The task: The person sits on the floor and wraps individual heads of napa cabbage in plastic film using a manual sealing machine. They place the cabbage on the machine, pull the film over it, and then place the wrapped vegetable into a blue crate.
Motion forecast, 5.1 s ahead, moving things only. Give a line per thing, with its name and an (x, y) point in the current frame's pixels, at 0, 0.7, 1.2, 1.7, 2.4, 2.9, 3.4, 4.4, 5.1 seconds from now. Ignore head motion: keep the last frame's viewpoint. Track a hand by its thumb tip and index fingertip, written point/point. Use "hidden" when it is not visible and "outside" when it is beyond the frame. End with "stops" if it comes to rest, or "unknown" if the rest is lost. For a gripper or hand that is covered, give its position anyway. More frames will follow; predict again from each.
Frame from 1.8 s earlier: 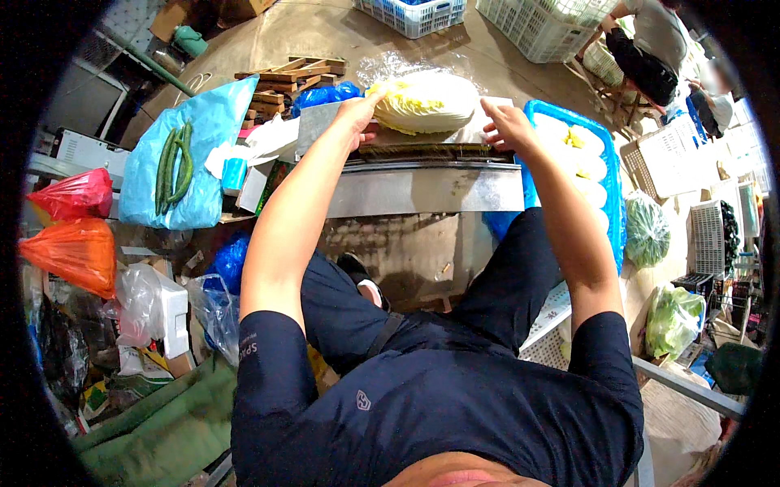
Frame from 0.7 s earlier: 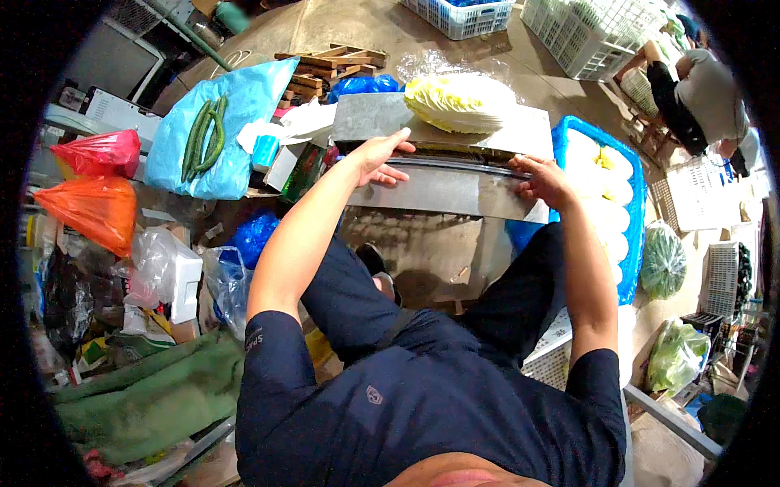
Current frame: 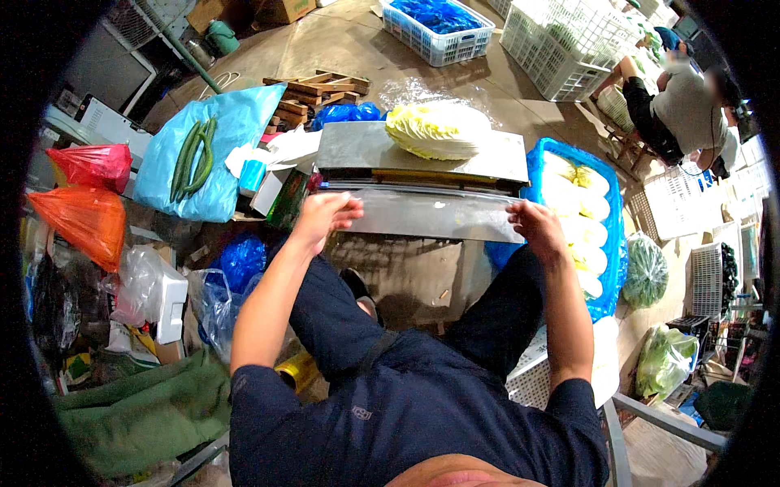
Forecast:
pale napa cabbage: (438, 130) (441, 132) (447, 194) (440, 231) (441, 233) (422, 237) (428, 234) (449, 209) (449, 225)
clear plastic film sheet: (433, 212) (442, 139) (447, 194) (436, 221) (413, 220) (405, 227) (403, 218) (469, 216) (462, 231)
left hand: (347, 193)/(356, 203) (417, 162)/(399, 111) (418, 220)/(406, 174) (419, 227)/(401, 211) (470, 263)/(477, 230) (473, 268)/(478, 238) (462, 277)/(469, 245) (436, 233)/(476, 197) (438, 264)/(444, 182)
right hand: (527, 200)/(514, 207) (470, 167)/(486, 112) (485, 232)/(499, 172) (479, 223)/(480, 241) (393, 180)/(394, 174) (333, 186)/(328, 183) (366, 184)/(369, 184) (472, 244)/(517, 207) (492, 247)/(505, 240)

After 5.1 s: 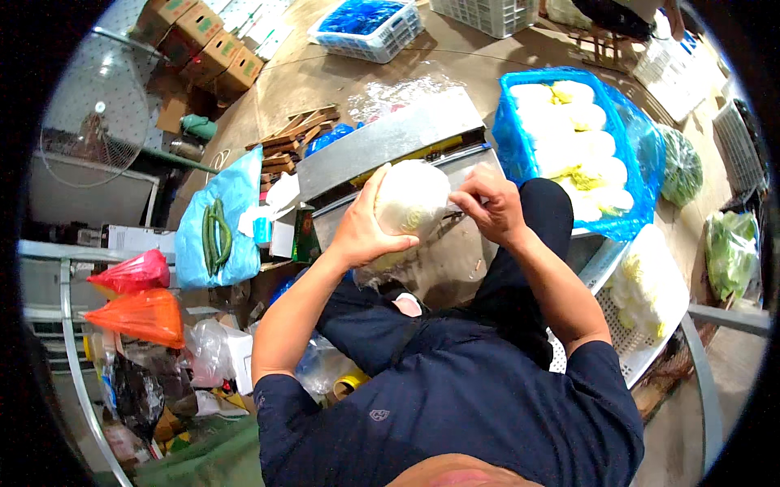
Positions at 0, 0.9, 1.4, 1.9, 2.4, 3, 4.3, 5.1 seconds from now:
pale napa cabbage: (409, 203) (422, 288) (421, 280) (349, 206) (332, 204) (321, 214) (353, 225) (476, 252)
clear plastic film sheet: (417, 203) (421, 288) (421, 280) (356, 213) (346, 209) (340, 214) (353, 225) (476, 252)
left hand: (413, 242)/(387, 169) (394, 328)/(430, 260) (385, 295)/(431, 239) (298, 242)/(335, 186) (301, 251)/(310, 199) (286, 248)/(293, 207) (313, 228)/(341, 194) (442, 172)/(471, 171)
right hand: (449, 205)/(461, 193) (396, 238)/(390, 240) (413, 218)/(380, 229) (469, 198)/(423, 215) (424, 196)/(421, 201) (444, 181)/(440, 194) (394, 254)/(386, 170) (498, 267)/(494, 205)

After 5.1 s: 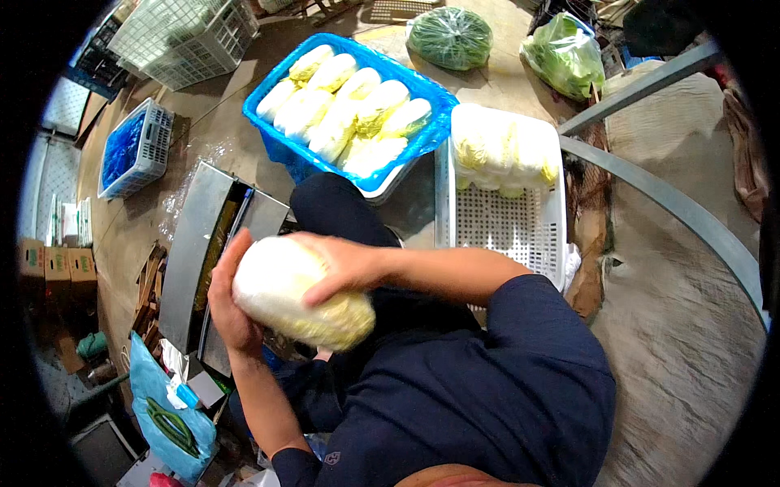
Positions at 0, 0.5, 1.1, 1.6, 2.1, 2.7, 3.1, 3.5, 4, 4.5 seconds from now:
pale napa cabbage: (301, 292) (563, 163) (556, 149) (552, 145) stops
clear plastic film sheet: (301, 292) (562, 163) (556, 148) stops
left hand: (210, 272)/(238, 240) (227, 278)/(231, 266) (221, 285)/(223, 273) (222, 285)/(222, 272) (221, 286)/(222, 274) (241, 345)/(234, 332) (242, 373)/(236, 365) (239, 361)/(235, 352) (236, 368)/(232, 358) (239, 351)/(235, 341)
right hand: (310, 302)/(278, 247) (550, 155)/(572, 138) (548, 148)/(567, 136) (546, 144)/(573, 128) (558, 124)/(578, 121) (375, 169)/(366, 167) (382, 187)/(358, 178) (386, 193)/(368, 183) (393, 182)/(366, 170) (351, 113)/(345, 109)

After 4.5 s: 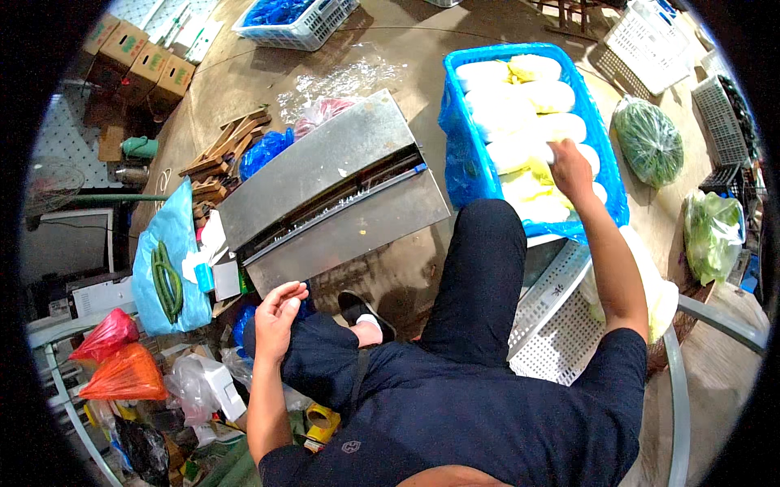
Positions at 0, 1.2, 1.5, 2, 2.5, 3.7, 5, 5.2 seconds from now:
yellow leafy napa cabbage: (539, 207) (539, 207) (539, 207) (535, 196) (561, 200) (277, 293) (258, 327) (273, 317)
cabbage leaf scrap: (541, 152) (351, 92) stops
left hand: (296, 300)/(297, 284) (295, 299)/(297, 286) (294, 302)/(294, 288) (296, 300)/(298, 287) (298, 295)/(299, 281) (282, 323)/(301, 260) (314, 329)/(294, 284) (340, 322)/(326, 284)
right hand: (548, 156)/(544, 146) (509, 235)/(503, 217) (521, 232)/(508, 204) (522, 223)/(507, 196) (550, 222)/(532, 186) (344, 286)/(351, 194) (393, 88)/(411, 56) (415, 129)/(412, 117)

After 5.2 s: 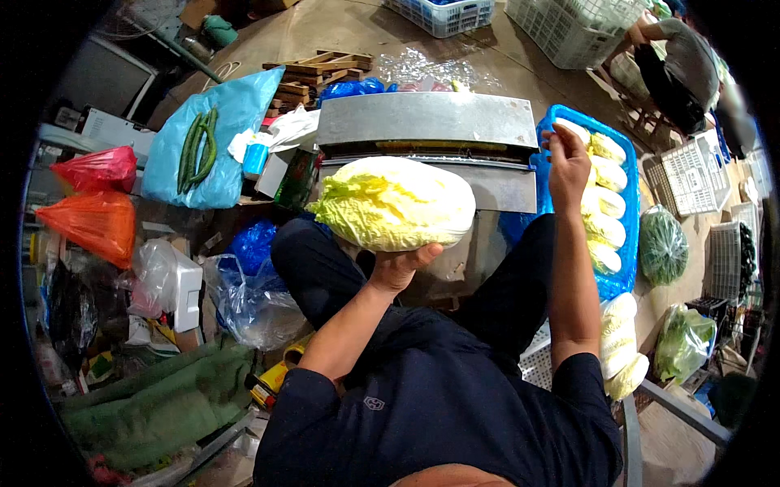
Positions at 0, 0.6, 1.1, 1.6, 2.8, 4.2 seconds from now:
yellow leafy napa cabbage: (394, 203) (507, 224) (433, 125) (428, 109) (432, 117) (441, 211)
left hand: (435, 247)/(427, 211) (492, 282)/(446, 194) (415, 151)/(396, 126) (404, 126)/(383, 108) (336, 189)/(348, 195) (420, 205)/(406, 199)
right hand: (550, 137)/(548, 129) (513, 201)/(471, 188) (497, 118)/(484, 118) (463, 99)/(469, 103) (531, 183)/(518, 194) (477, 212)/(483, 202)

